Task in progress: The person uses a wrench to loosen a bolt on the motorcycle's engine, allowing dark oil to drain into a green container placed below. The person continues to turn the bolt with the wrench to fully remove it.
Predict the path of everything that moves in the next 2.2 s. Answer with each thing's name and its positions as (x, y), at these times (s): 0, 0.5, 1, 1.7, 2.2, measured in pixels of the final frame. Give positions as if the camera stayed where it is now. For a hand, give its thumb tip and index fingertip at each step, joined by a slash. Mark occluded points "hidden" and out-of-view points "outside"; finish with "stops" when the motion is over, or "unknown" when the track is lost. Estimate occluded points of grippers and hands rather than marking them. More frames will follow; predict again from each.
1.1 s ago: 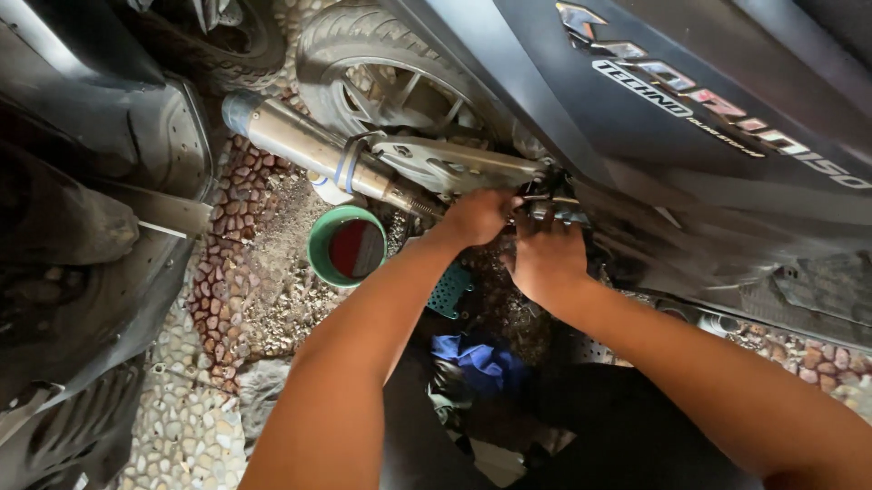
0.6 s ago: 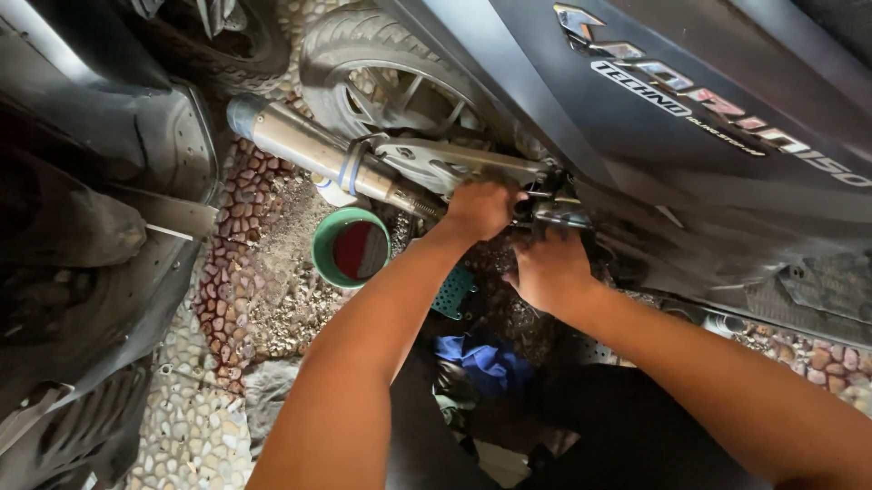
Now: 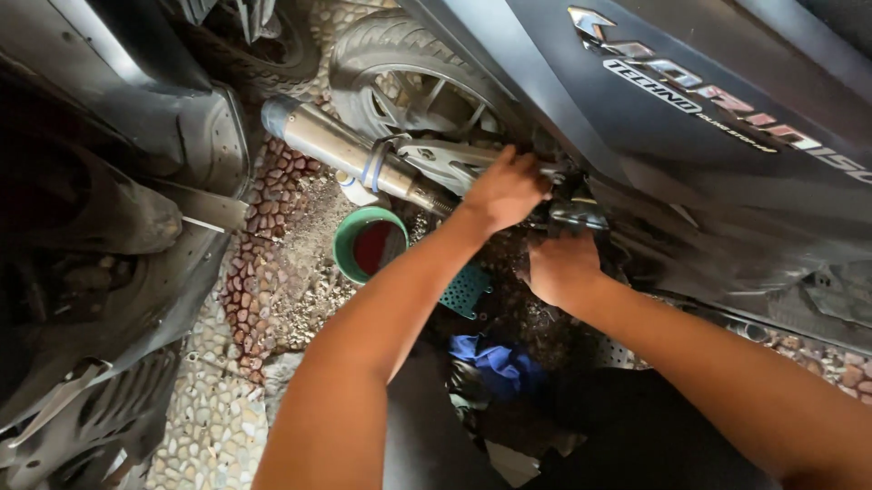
metal wrench: (548, 185) (545, 207) (549, 202) (552, 198) hidden
left hand: (539, 197)/(535, 185) (543, 208)/(532, 206) (546, 204)/(537, 206) (551, 201)/(529, 201) (552, 196)/(549, 192)
right hand: (522, 276)/(535, 246) (525, 276)/(535, 241) (524, 271)/(537, 245) (535, 241)/(556, 244) (541, 244)/(564, 254)

